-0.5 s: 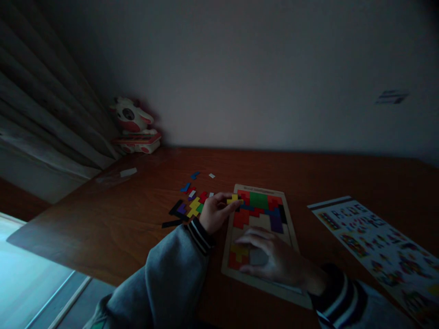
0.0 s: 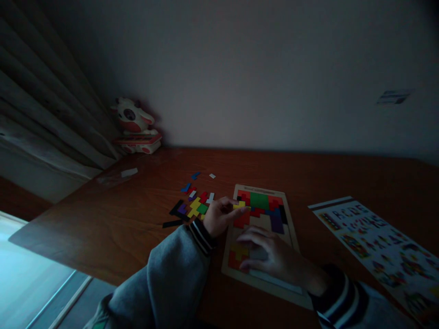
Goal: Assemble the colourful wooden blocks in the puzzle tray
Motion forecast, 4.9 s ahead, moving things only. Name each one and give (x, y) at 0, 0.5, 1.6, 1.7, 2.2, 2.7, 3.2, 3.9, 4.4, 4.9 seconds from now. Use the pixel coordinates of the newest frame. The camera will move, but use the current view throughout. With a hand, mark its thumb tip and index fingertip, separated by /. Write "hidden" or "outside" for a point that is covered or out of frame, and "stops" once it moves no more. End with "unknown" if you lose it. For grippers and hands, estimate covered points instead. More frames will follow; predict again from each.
yellow T-shaped block: (239, 206) (253, 217) (274, 203) (275, 202) (289, 195) (284, 199) (283, 199) (278, 205) stops
blue zigzag block: hidden hidden hidden hidden hidden (219, 215) (219, 215) (217, 221) (211, 227) (211, 227)
yellow wooden block: hidden hidden hidden hidden hidden (208, 216) (208, 216) (207, 220) (205, 222) (207, 229)
left hand: (247, 210)/(242, 209) (252, 222)/(253, 224) (226, 208)/(233, 201) (231, 215)/(239, 204) (234, 218)/(238, 204) (215, 190)/(204, 177) (226, 197)/(218, 181) (217, 228)/(217, 206) (205, 226)/(195, 195) (223, 212)/(218, 192)
right hand: (242, 265)/(237, 244) (259, 223)/(257, 218) (278, 205)/(278, 206) (280, 204)/(281, 205) (292, 199)/(293, 201) (288, 202)/(290, 203) (287, 203)/(288, 202) (282, 208)/(283, 207) stops

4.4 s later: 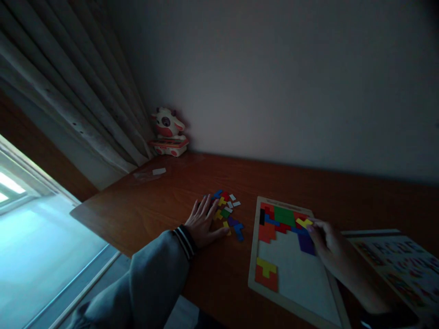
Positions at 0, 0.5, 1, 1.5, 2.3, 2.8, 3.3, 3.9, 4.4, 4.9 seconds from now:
yellow T-shaped block: (304, 222) (305, 222) (308, 220) (306, 220) (304, 221) (304, 221) (306, 219) (312, 215) (304, 218) (293, 221)
black bar block: hidden hidden hidden hidden hidden hidden hidden hidden (291, 222) (298, 232)
black bar block: hidden hidden hidden hidden hidden hidden (212, 212) (219, 208) (271, 221) (268, 225)
left hand: (226, 231)/(218, 199) (245, 221)/(240, 200) (209, 205)/(212, 197) (203, 204)/(208, 199) (211, 216)/(215, 211) (211, 217)/(214, 214) (210, 215)/(215, 212) (214, 211)/(220, 207) (281, 226)/(280, 222) (284, 235)/(281, 222)
right hand: (310, 227)/(310, 226) (311, 227)/(311, 227) (313, 226)/(315, 226) (312, 225)/(314, 226) (310, 227)/(311, 226) (310, 227)/(312, 226) (312, 225)/(313, 225) (317, 223)/(319, 223) (309, 231)/(302, 227) (308, 230)/(298, 231)

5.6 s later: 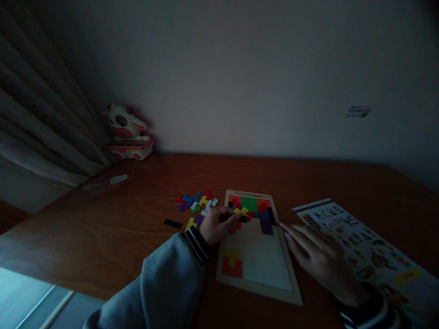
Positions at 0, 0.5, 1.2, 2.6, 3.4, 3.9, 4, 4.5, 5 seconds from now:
yellow T-shaped block: (241, 212) (242, 213) (244, 215) (264, 208) (286, 209) stops
black bar block: (281, 228) (278, 245) hidden (279, 238) stops
black bar block: (239, 218) (240, 220) (241, 222) (252, 209) (272, 208) stops
black bar block: (172, 223) (172, 223) (172, 223) (172, 222) (180, 209) (280, 259) (280, 270) (285, 281) (291, 272)
left hand: (242, 215)/(240, 220) (242, 217)/(241, 222) (244, 219)/(241, 224) (186, 218)/(193, 214) (183, 213)/(187, 209) (273, 250)/(280, 256) (273, 258)/(283, 266) (261, 275)/(285, 273) (275, 303)/(296, 280)
right hand: (289, 239)/(279, 226) (283, 254)/(274, 241) (276, 253)/(264, 235) (262, 213)/(260, 212) (285, 214)/(282, 211) stops

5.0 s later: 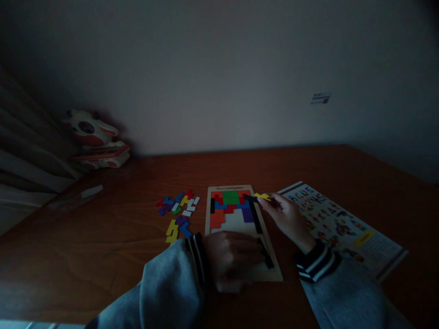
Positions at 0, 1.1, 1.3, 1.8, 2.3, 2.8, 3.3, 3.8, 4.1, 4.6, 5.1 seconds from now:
yellow T-shaped block: (262, 196) (261, 198) (259, 205) (259, 197) (258, 198) (254, 201) (254, 201) (250, 204) (233, 197) (226, 218) (228, 227)
black bar block: (252, 198) (251, 200) (245, 210) (258, 259) (257, 264) stops
left hand: (252, 289)/(271, 262) (254, 263)/(261, 241) (242, 225)/(242, 210) (254, 259)/(256, 256) (264, 279)/(260, 266) (264, 289)/(272, 275) (212, 216)/(217, 212) (206, 219)/(210, 214) (207, 220)/(210, 214) (212, 225)/(216, 218) (218, 242)/(220, 226)
right hand: (260, 201)/(259, 199) (259, 202)/(258, 200) (255, 210)/(254, 208) (259, 202)/(259, 206) (257, 203)/(259, 209) (255, 206)/(254, 210) (257, 205)/(253, 204) (254, 208)/(251, 207) (237, 200)/(236, 196) (233, 221)/(228, 214) (232, 229)/(228, 224)

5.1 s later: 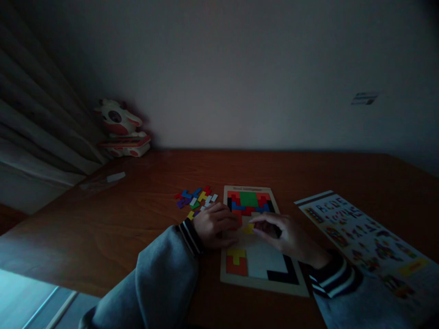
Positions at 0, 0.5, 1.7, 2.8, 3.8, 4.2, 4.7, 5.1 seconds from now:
yellow T-shaped block: (249, 228) (256, 263) (255, 269) stops
red block: (207, 190) (207, 190) (207, 190) (207, 190) (207, 190) (214, 192) (217, 198) (217, 199)
left hand: (238, 243)/(240, 227) (241, 258)/(245, 228) (239, 255)/(245, 229) (229, 218)/(230, 207) (216, 206)/(215, 197) (217, 208)/(220, 200) (215, 210)/(222, 199) (214, 205)/(217, 198)
right hand: (256, 232)/(250, 226) (253, 256)/(258, 253) (250, 255)/(255, 251) (264, 230)/(264, 216) (266, 217)/(264, 211) stops

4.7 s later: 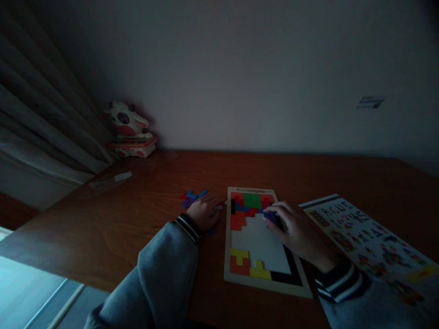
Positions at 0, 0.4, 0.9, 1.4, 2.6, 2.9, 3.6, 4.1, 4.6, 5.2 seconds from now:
red block: (221, 199) (221, 200) (221, 200) (221, 199) (217, 200) (215, 199) (238, 208) (253, 222) (261, 220) (258, 220)
left hand: (219, 211)/(226, 200) (218, 205)/(221, 199) (216, 203)/(219, 200) (218, 204)/(218, 197) (215, 207)/(216, 205) (212, 206)/(214, 205) (232, 219)/(237, 214) (242, 231)/(250, 221) (243, 231)/(247, 224) (242, 232)/(245, 228)
right hand: (268, 219)/(265, 213) (268, 219)/(265, 213) (267, 220)/(264, 214) (266, 221)/(264, 214) (267, 220)/(264, 209) (267, 220)/(264, 207) (265, 221)/(261, 210) (258, 229)/(249, 220) (267, 214)/(262, 211) (262, 227)/(256, 219)

